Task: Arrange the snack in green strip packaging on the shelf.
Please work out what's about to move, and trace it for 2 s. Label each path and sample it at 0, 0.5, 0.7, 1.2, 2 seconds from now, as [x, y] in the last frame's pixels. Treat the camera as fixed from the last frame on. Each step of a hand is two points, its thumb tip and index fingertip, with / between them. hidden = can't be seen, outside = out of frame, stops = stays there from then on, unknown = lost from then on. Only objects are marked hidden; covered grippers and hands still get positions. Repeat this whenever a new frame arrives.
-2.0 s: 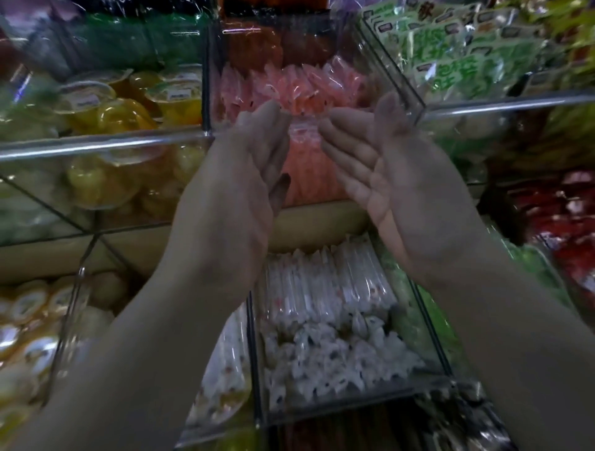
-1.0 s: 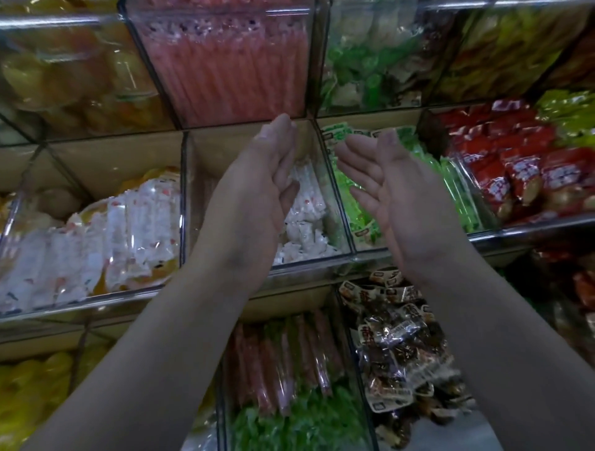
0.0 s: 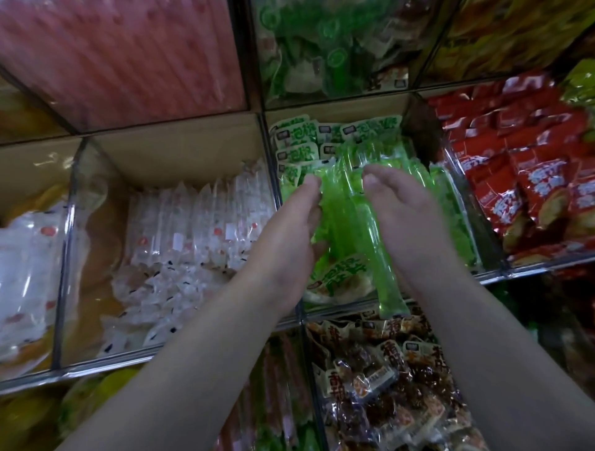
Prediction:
bunch of green jelly strips: [358, 223] [356, 228] [349, 218] [357, 186] [278, 289]
left hand: [315, 173]/[317, 173] [327, 192]/[327, 177] [335, 201]/[327, 174] [375, 183]/[350, 114] [287, 282]/[300, 249]
right hand: [363, 176]/[358, 159] [344, 214]/[348, 163] [345, 194]/[350, 151] [357, 153]/[369, 113] [270, 245]/[266, 232]

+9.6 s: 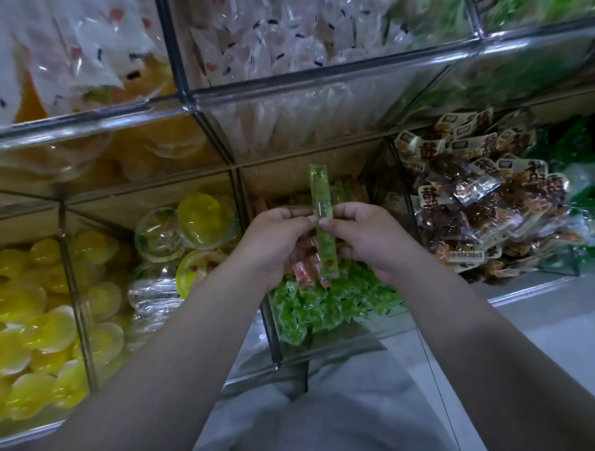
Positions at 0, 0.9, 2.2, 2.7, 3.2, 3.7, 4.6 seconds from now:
large bunch of pink jelly strips: [299, 256] [299, 256] [296, 235] [292, 235] [299, 233] [297, 237] [306, 237]
left hand: [318, 223]/[321, 217] [303, 233]/[303, 221] [304, 232]/[284, 236] [306, 200]/[286, 223] [312, 208]/[290, 201] [290, 205]/[315, 219] [311, 216]/[313, 221]
right hand: [315, 221]/[313, 217] [324, 231]/[321, 223] [306, 236]/[296, 231] [294, 227]/[283, 231] [302, 240]/[304, 239] [285, 231]/[280, 233] [300, 237]/[296, 231]

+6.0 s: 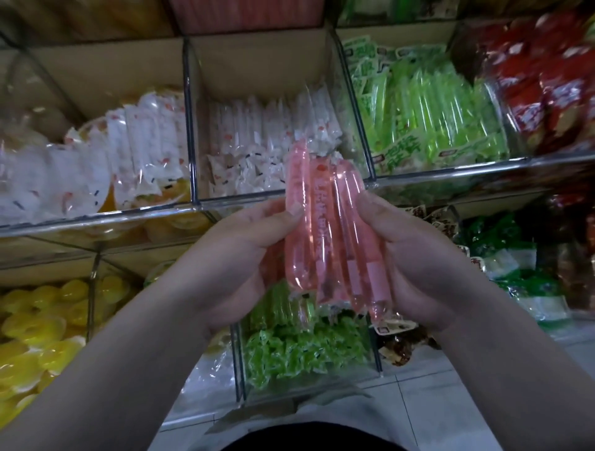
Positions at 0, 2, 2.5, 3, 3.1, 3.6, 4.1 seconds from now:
large bunch of pink jelly strips: [330, 234] hidden hidden outside outside outside outside

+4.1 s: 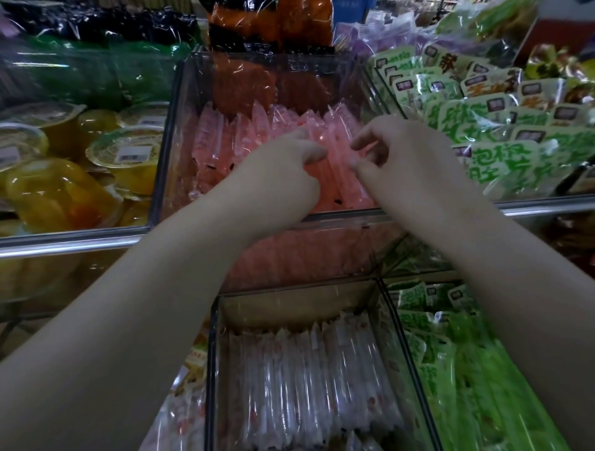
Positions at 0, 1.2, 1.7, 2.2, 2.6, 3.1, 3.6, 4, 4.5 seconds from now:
left hand: [304, 173]/[332, 134] [308, 208]/[324, 182] outside/[280, 387] outside outside outside outside outside outside
right hand: [351, 156]/[348, 142] [440, 247]/[363, 188] outside unknown

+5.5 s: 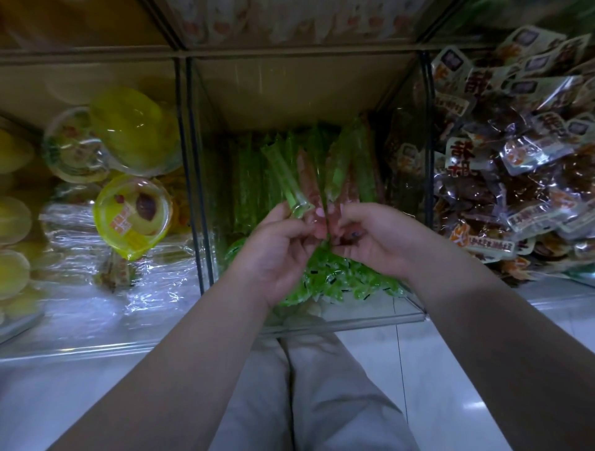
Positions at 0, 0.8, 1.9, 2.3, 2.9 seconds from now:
small bunch of pink jelly strips: [324, 200] [325, 203] [337, 166] [342, 85] hidden
left hand: [317, 231]/[294, 201] [321, 214]/[324, 217] [330, 194]/[344, 169] [277, 111]/[348, 91] unknown
right hand: [329, 226]/[318, 212] [337, 201]/[321, 221] [336, 196]/[320, 204] [384, 130]/[319, 123] unknown

